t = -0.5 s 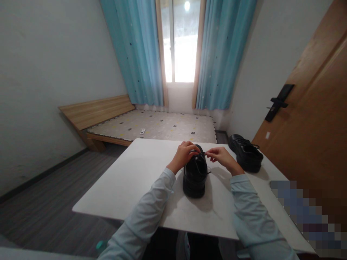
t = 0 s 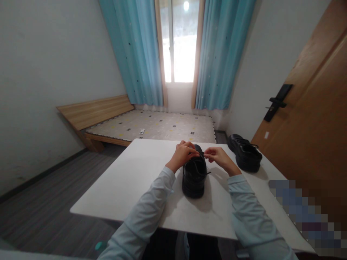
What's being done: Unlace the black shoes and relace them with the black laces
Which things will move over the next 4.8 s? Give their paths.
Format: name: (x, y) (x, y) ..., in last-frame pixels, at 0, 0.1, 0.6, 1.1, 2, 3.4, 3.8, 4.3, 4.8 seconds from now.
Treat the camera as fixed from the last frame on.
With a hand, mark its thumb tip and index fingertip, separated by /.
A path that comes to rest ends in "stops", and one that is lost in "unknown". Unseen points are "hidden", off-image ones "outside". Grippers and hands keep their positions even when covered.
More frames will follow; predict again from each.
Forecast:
black shoelace: (201, 157) (201, 157) (201, 157) (200, 157) (198, 153) (191, 154) (185, 152) (185, 152) (191, 158)
left hand: (198, 156)/(199, 154) (198, 155)/(199, 154) (199, 156)/(199, 154) (198, 156)/(198, 155) (195, 148)/(196, 149) (167, 131)/(168, 136) (162, 129)/(162, 132) (160, 129)/(162, 131) (187, 152)/(187, 152)
right hand: (203, 156)/(205, 156) (203, 155)/(204, 156) (202, 156)/(205, 157) (200, 155)/(204, 155) (201, 149)/(203, 150) (201, 154)/(205, 157) (202, 154)/(203, 152) (195, 160)/(195, 158) (197, 153)/(194, 157)

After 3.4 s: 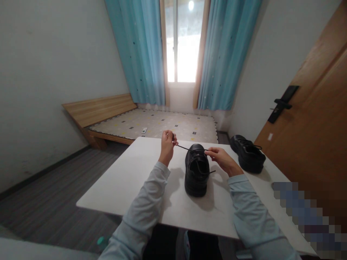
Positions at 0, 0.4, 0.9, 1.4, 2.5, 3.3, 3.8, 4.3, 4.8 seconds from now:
left hand: (172, 129)/(172, 134) (167, 127)/(166, 130) (165, 126)/(166, 129) (190, 150)/(191, 151) (192, 157)/(192, 155) (194, 155)/(193, 155) (195, 156)/(191, 157) (194, 155)/(191, 155) (199, 162)/(198, 146)
right hand: (205, 153)/(208, 156) (205, 152)/(207, 151) (198, 159)/(198, 157) (200, 151)/(197, 156) (200, 153)/(195, 155) (199, 155)/(195, 156) (198, 156)/(193, 157) (197, 156)/(195, 158) (203, 146)/(202, 149)

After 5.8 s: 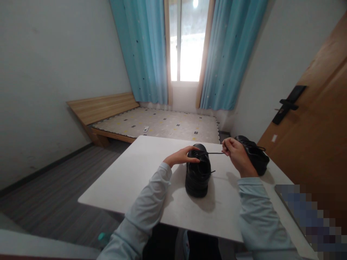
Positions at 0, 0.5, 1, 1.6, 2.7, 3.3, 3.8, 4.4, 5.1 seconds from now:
black shoelace: (208, 153) (205, 155) (204, 156) (204, 156) (200, 151) (200, 162) (200, 158) stops
left hand: (199, 162)/(200, 151) (200, 162)/(201, 150) (202, 160)/(202, 145) (206, 161)/(206, 156) (197, 142)/(197, 145) (204, 157)/(201, 161) (197, 142)/(196, 148) (198, 150)/(195, 151) (192, 148)/(191, 151)
right hand: (224, 139)/(223, 145) (209, 153)/(212, 156) (206, 154)/(209, 155) (204, 153)/(207, 152) (204, 167)/(200, 144) (204, 166)/(200, 146) (208, 147)/(203, 147) (204, 148)/(205, 151) (208, 149)/(209, 152)

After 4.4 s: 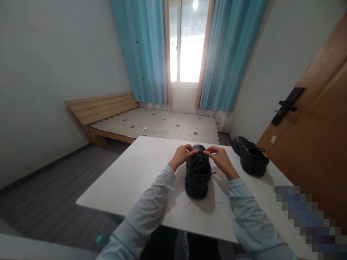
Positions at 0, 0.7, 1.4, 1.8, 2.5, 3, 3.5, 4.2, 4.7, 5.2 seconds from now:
right hand: (204, 150)/(204, 153) (208, 151)/(208, 154) (207, 154)/(207, 155) (208, 153)/(205, 154) (206, 154)/(207, 157) (208, 155)/(210, 158) (209, 155)/(212, 153) (201, 152)/(206, 156) (206, 151)/(209, 156) (208, 155)/(211, 159)

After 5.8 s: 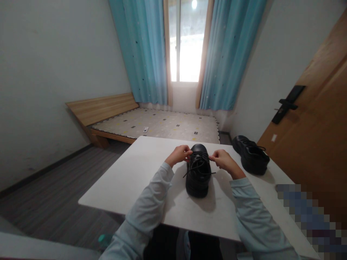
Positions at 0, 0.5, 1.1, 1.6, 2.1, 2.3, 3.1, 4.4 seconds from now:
left hand: (192, 153)/(191, 155) (193, 154)/(190, 155) (199, 151)/(198, 150) (203, 156)/(199, 155) (201, 154)/(197, 155) (198, 153)/(195, 155) (193, 155)/(196, 155) (203, 153)/(196, 156)
right hand: (209, 157)/(213, 162) (209, 158)/(212, 161) (207, 150)/(209, 151) (202, 153)/(205, 156) (203, 151)/(207, 155) (205, 151)/(209, 155) (208, 158)/(208, 158) (204, 150)/(207, 156)

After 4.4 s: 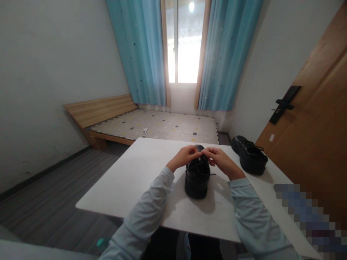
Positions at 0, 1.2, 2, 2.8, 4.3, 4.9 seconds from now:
black shoelace: (199, 159) (198, 159) (198, 159) (196, 160) (193, 159) (195, 153)
left hand: (202, 154)/(195, 157) (196, 151)/(190, 154) (196, 153)/(189, 156) (199, 153)/(193, 153) (190, 155)/(194, 156) (195, 149)/(196, 149)
right hand: (203, 151)/(207, 157) (204, 151)/(209, 158) (204, 156)/(211, 159) (202, 164)/(195, 156) (195, 164)/(189, 162) (196, 152)/(197, 161)

